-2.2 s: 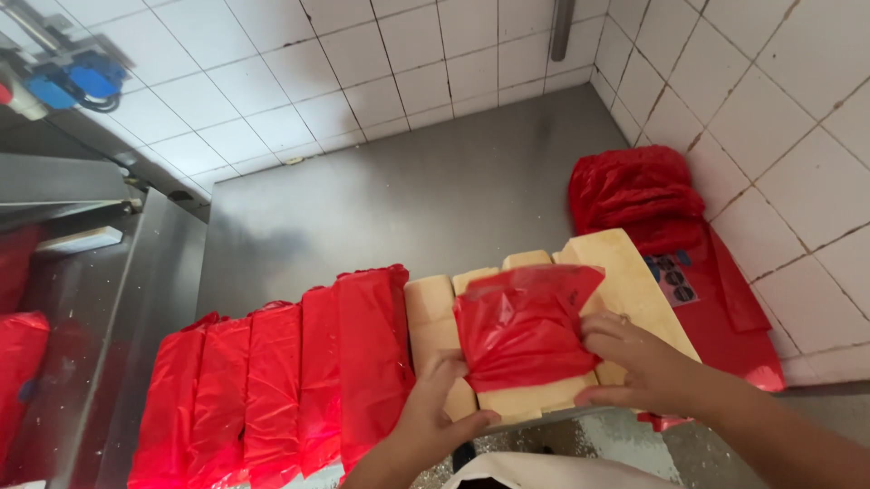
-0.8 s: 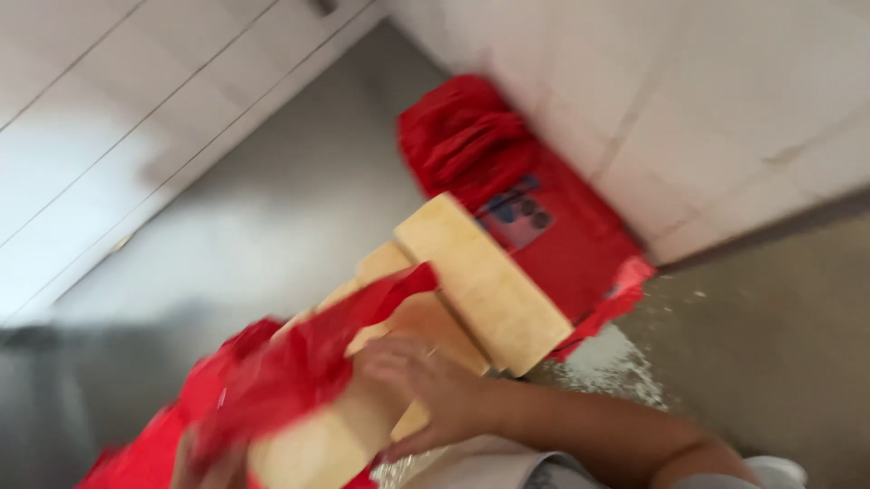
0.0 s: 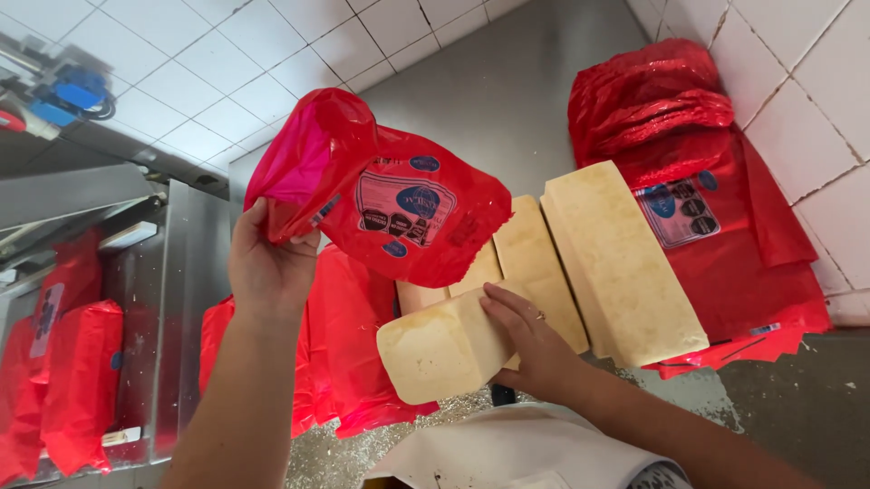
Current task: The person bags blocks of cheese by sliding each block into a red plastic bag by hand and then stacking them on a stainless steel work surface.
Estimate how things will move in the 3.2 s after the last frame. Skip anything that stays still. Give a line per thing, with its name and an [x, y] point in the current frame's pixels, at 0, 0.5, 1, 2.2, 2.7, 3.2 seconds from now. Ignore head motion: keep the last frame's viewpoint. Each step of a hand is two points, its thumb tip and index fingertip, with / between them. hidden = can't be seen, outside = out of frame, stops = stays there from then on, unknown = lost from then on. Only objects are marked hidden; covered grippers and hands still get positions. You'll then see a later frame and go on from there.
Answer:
pale yellow cheese block: [446, 348] [469, 347] [442, 363] hidden hidden hidden
red plastic bag: [381, 197] [249, 190] [337, 312] [461, 269] [485, 319] [488, 277]
left hand: [267, 201]/[271, 194] [239, 249]/[211, 234] [424, 401]/[429, 328] [433, 364]/[435, 352] [555, 323]/[566, 291] [479, 350]/[458, 277]
right hand: [484, 374]/[485, 303] [499, 378]/[499, 298] [466, 284]/[445, 244] [541, 298]/[532, 263] [568, 317]/[560, 295] [527, 337]/[513, 294]

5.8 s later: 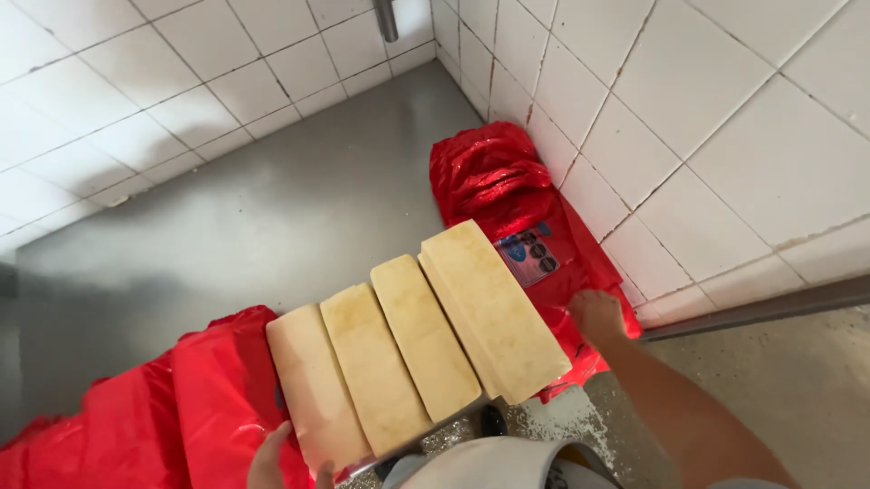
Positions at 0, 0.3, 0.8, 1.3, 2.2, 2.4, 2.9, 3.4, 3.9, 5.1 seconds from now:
red plastic bag: [231, 401] [229, 382] stops
pale yellow cheese block: [495, 310] [495, 310] [495, 310] [495, 310] [495, 310] [469, 327] [474, 327] [473, 330] [472, 326] [450, 344]
red plastic bag: [564, 278] [574, 267] [495, 330] [532, 336] [272, 444] [266, 437] [236, 445] [245, 440] [253, 433] [304, 378]
left hand: [330, 460]/[284, 425] [380, 437]/[366, 406] [454, 391]/[458, 375] [435, 379]/[437, 357] [374, 410]/[359, 438] [368, 411]/[361, 429] [338, 428]/[331, 447] [349, 425]/[341, 438] [362, 429]/[356, 433] [434, 411]/[450, 353]
right hand: [573, 307]/[577, 307] [634, 219]/[623, 227] [518, 389]/[538, 298] [534, 340]/[530, 349] [501, 316]/[517, 281] [477, 249]/[481, 245] [471, 240]/[479, 240] [472, 242]/[481, 244] [478, 249]/[481, 252] [494, 382]/[470, 393]

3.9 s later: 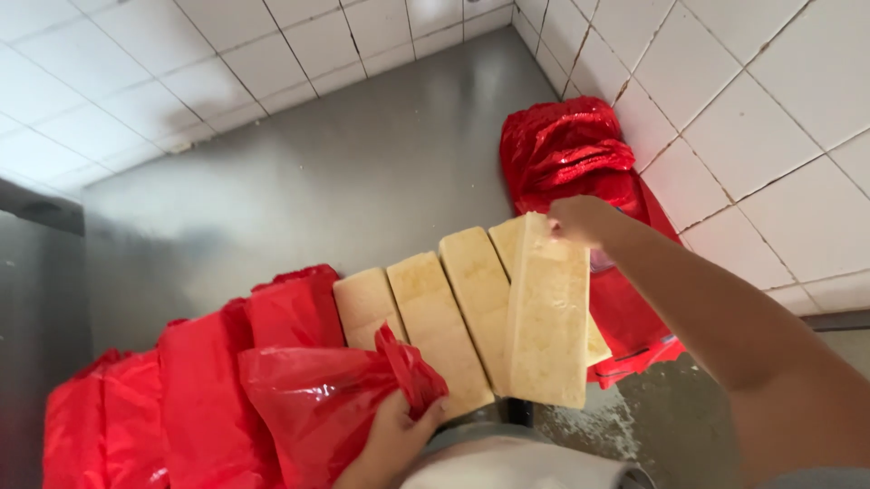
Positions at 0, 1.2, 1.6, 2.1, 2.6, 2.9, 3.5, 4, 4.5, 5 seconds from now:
pale yellow cheese block: [549, 310] [577, 330] [822, 268] outside outside outside outside outside outside outside
red plastic bag: [337, 394] [402, 346] [478, 233] [544, 152] [540, 175] [542, 179] [519, 177] [513, 191] [519, 191] [537, 186]
left hand: [443, 401]/[436, 405] [542, 392]/[546, 335] [610, 213]/[569, 201] [672, 252]/[638, 180] [700, 220]/[638, 177] [704, 215]/[642, 175] [652, 232]/[595, 189] [644, 255]/[584, 204] [642, 254]/[588, 203] [660, 259]/[606, 203]
right hand: [557, 232]/[559, 236] [591, 369]/[555, 377] [662, 312]/[640, 298] [631, 386]/[628, 354] [648, 267]/[666, 254] [649, 265]/[670, 259] [727, 420]/[675, 400] [623, 304]/[611, 294] [614, 321]/[606, 317] [642, 361]/[628, 336]

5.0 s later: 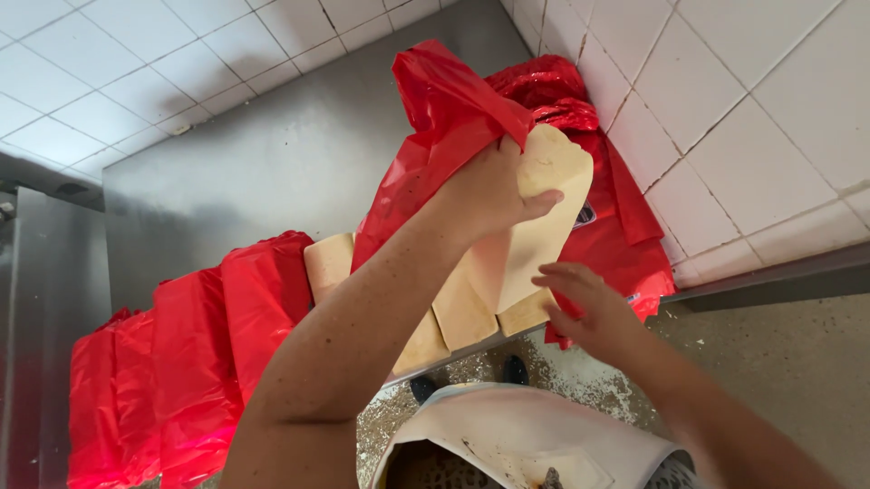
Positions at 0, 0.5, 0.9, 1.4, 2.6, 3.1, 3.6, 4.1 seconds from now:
pale yellow cheese block: [534, 221] [547, 223] [554, 224] stops
red plastic bag: [438, 139] [452, 140] [457, 146] [462, 139] [472, 145] [469, 144] [462, 149] [459, 153]
left hand: [555, 206]/[512, 154] [570, 210]/[527, 159] [576, 209]/[533, 159] [582, 210]/[537, 157] [592, 208]/[546, 158] [592, 207]/[545, 154] [586, 202]/[539, 154] [585, 209]/[538, 160]
right hand: [547, 307]/[536, 284] [540, 255]/[529, 249] [546, 280]/[544, 279] [560, 274]/[564, 272] [557, 256]/[547, 248] [571, 281]/[559, 284] [551, 285]/[544, 262] [555, 253]/[543, 250]

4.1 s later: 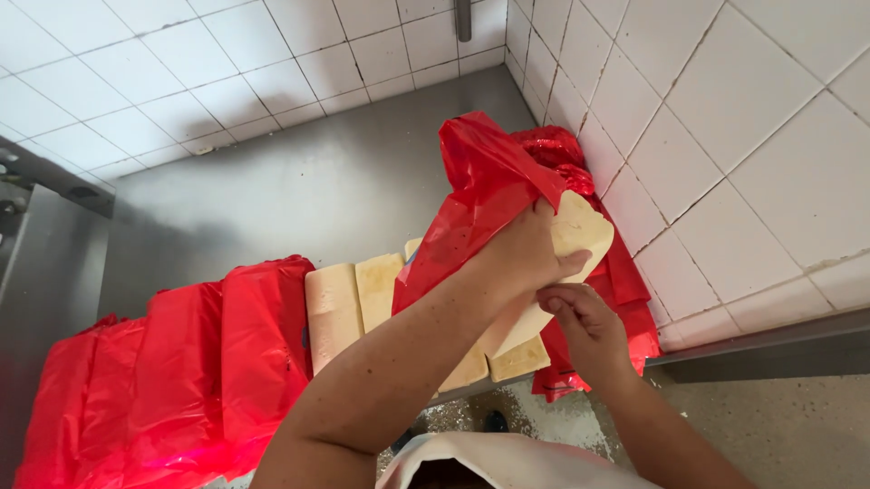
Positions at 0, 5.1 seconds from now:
red plastic bag: [472, 201] [301, 325]
left hand: [583, 263]/[543, 215] [230, 441]/[239, 352]
right hand: [554, 301]/[542, 297] [366, 374]/[359, 351]

